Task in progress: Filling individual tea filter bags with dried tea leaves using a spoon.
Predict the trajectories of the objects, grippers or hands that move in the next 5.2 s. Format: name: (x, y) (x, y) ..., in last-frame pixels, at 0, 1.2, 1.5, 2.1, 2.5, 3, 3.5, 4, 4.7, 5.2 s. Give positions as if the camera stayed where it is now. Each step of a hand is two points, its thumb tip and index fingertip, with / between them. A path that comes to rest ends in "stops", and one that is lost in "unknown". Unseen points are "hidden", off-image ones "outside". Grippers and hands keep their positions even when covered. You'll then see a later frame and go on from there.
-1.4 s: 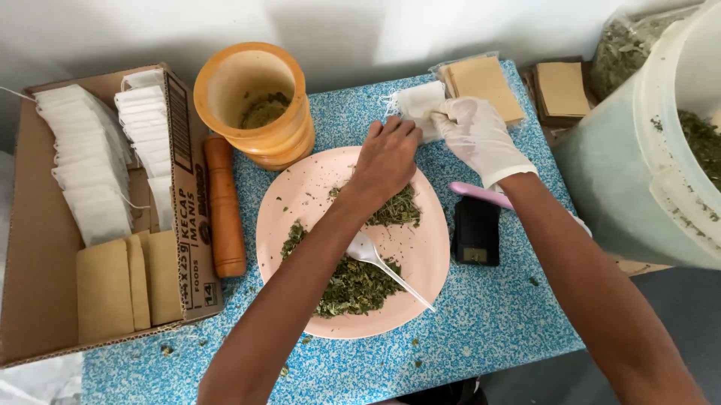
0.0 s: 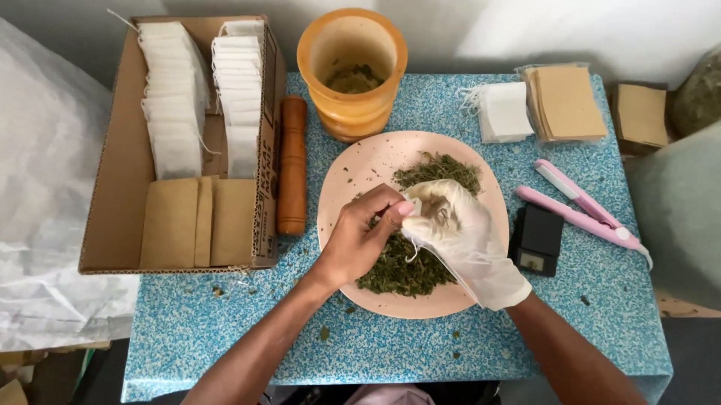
white tea filter bag: (412, 214) (406, 204) (411, 210) (424, 220) (411, 224) (416, 230) (380, 208) (369, 214) (386, 217) (379, 222)
white plastic spoon: (449, 265) (449, 265) (449, 265) (449, 265) (449, 265) (449, 265) (449, 265) (441, 237) (494, 192) (472, 222)
left hand: (408, 198)/(407, 216) (388, 201)/(405, 188) (398, 205)/(413, 198) (412, 220)/(429, 210) (423, 241)/(430, 199) (433, 250)/(433, 203) (399, 223)/(396, 177) (385, 231)/(378, 189) (403, 235)/(393, 191) (395, 243)/(383, 195)
right hand: (394, 221)/(410, 194) (424, 221)/(425, 204) (422, 214)/(424, 202) (417, 221)/(420, 210) (414, 232)/(417, 222) (429, 215)/(425, 216) (434, 273)/(453, 267) (447, 242)/(436, 230) (502, 183)/(485, 182) (475, 210)/(460, 220)

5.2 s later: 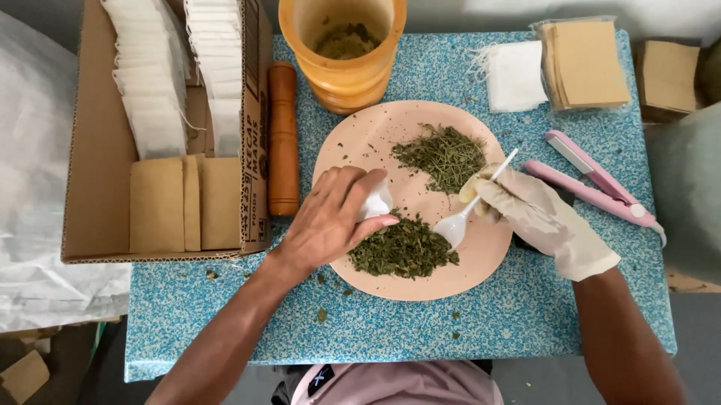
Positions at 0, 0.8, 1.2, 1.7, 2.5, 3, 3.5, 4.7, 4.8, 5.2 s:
white tea filter bag: (377, 202) (377, 206) (383, 210) (384, 210) (368, 195) (363, 192) (366, 194) (371, 200) (373, 200) (380, 207)
white plastic spoon: (477, 200) (486, 180) (464, 181) (419, 190) (462, 183) (440, 198) (458, 187) (460, 185) (463, 183) (456, 177)
left hand: (394, 224)/(382, 173) (400, 236)/(385, 170) (406, 239)/(396, 173) (406, 235)/(395, 171) (390, 218)/(372, 157) (387, 211)/(366, 155) (390, 218)/(369, 156) (395, 230)/(376, 168) (394, 229)/(378, 168) (399, 242)/(385, 171)
right hand: (481, 187)/(464, 198) (507, 159)/(491, 169) (490, 160)/(467, 163) (426, 171)/(419, 184) (478, 166)/(475, 166) (456, 189)/(440, 188) (473, 181)/(454, 175) (480, 164)/(458, 175) (484, 162)/(462, 175) (487, 155)/(462, 163)

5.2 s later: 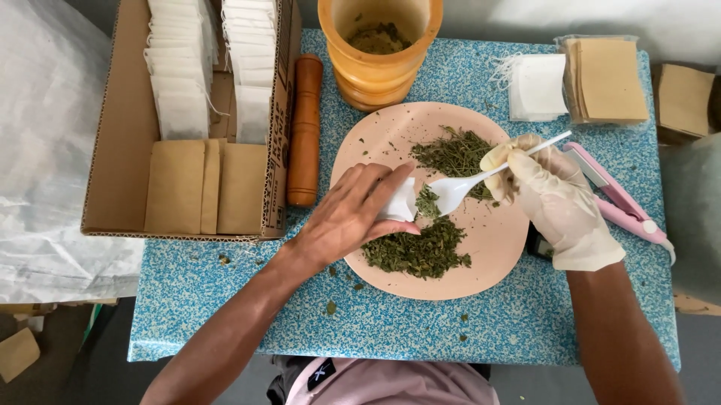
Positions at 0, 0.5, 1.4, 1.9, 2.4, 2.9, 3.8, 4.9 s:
white tea filter bag: (400, 202) (399, 200) (393, 192) (389, 190) (388, 192) (389, 194) (388, 195) (389, 203)
white plastic spoon: (495, 171) (481, 178) (494, 209) (470, 174) (462, 184) (456, 189) (497, 169) (433, 181)
left hand: (416, 239)/(409, 167) (417, 238)/(407, 163) (411, 216)/(397, 158) (404, 205)/(396, 157) (405, 208)/(399, 158) (407, 212)/(399, 159) (412, 222)/(393, 161) (415, 227)/(401, 169)
right hand: (513, 158)/(488, 164) (488, 175)/(466, 170) (505, 202)/(488, 201) (483, 166)/(465, 169) (474, 171)/(458, 174) (466, 175)/(448, 179) (523, 153)/(511, 163) (446, 151)/(463, 204)

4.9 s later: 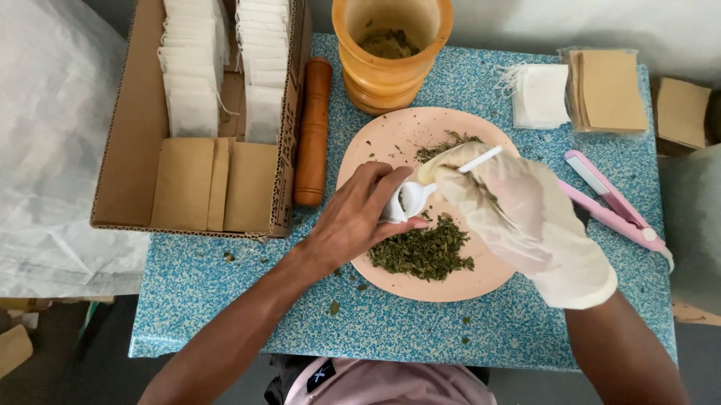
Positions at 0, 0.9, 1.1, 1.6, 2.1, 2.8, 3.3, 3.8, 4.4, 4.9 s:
white tea filter bag: (398, 204) (397, 198) (395, 201) (389, 194) (400, 193) (436, 196) (445, 194) (445, 192) (447, 185) (438, 179)
white plastic spoon: (446, 180) (444, 193) (454, 195) (473, 207) (464, 243) stops
left hand: (422, 228)/(410, 170) (423, 222)/(405, 168) (420, 223)/(405, 169) (417, 215)/(395, 164) (433, 227)/(408, 152) (415, 195)/(421, 192) (424, 195)/(426, 197) (422, 195)/(424, 195) (422, 195)/(419, 198) (424, 199)/(413, 201)
right hand: (460, 151)/(474, 203) (440, 194)/(430, 184) (447, 195)/(432, 189) (478, 220)/(471, 199) (477, 258)/(472, 213) (445, 194)/(450, 183) (432, 195)/(442, 175) (423, 215)/(442, 193) (429, 206)/(447, 195) (425, 210)/(444, 206)

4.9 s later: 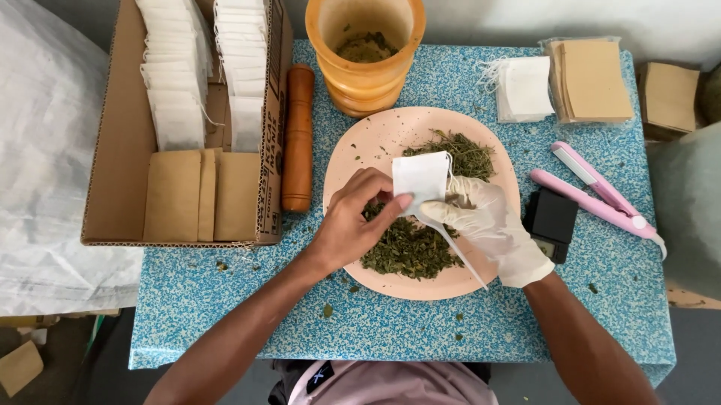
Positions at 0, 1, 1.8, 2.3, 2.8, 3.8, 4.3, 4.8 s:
white tea filter bag: (420, 180) (422, 173) (439, 191) (438, 187) (439, 189) (421, 200) (415, 199) (417, 206)
left hand: (407, 201)/(396, 204) (412, 209)/(400, 212) (411, 208)/(410, 212) (408, 207)/(405, 210) (407, 208)/(406, 214) (401, 201)/(398, 204) stops
right hand: (410, 212)/(428, 206) (415, 213)/(424, 203) (417, 212)/(425, 201) (419, 212)/(426, 201) (421, 209)/(427, 198) (427, 208)/(431, 197) stops

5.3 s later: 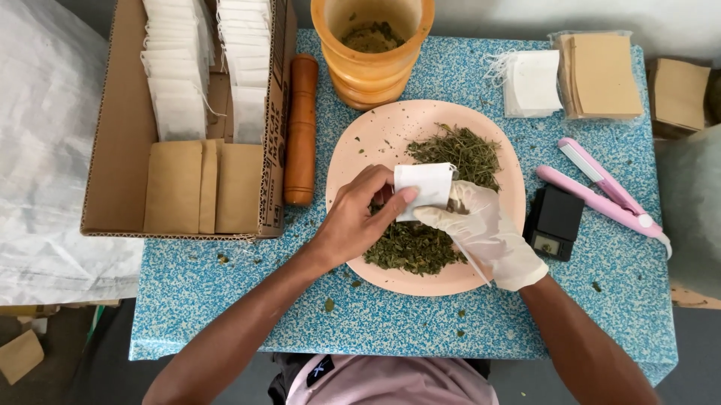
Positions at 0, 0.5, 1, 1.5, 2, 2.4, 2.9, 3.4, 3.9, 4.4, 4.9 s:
white tea filter bag: (422, 190) (429, 180) (424, 169) (428, 177) (434, 178) (438, 184) (439, 192) (434, 183) (429, 179) (520, 190) (559, 208)
left hand: (411, 195)/(404, 198) (412, 196)/(405, 199) (412, 198)/(398, 205) (415, 207)/(403, 211) (416, 207)/(402, 212) (417, 205)/(409, 213) (418, 203)/(416, 205) (416, 204)/(411, 205) (413, 198)/(416, 197) (418, 210)/(417, 199) (417, 207)/(418, 199)
right hand: (433, 203)/(434, 189) (435, 196)/(434, 182) (507, 209)/(499, 191) (564, 243)/(554, 211) (561, 220)/(557, 194) (450, 205)/(460, 151) (451, 189)/(459, 172) (451, 182)/(457, 162) (438, 180)/(443, 161) (547, 184)/(550, 162) (598, 207)/(621, 187)

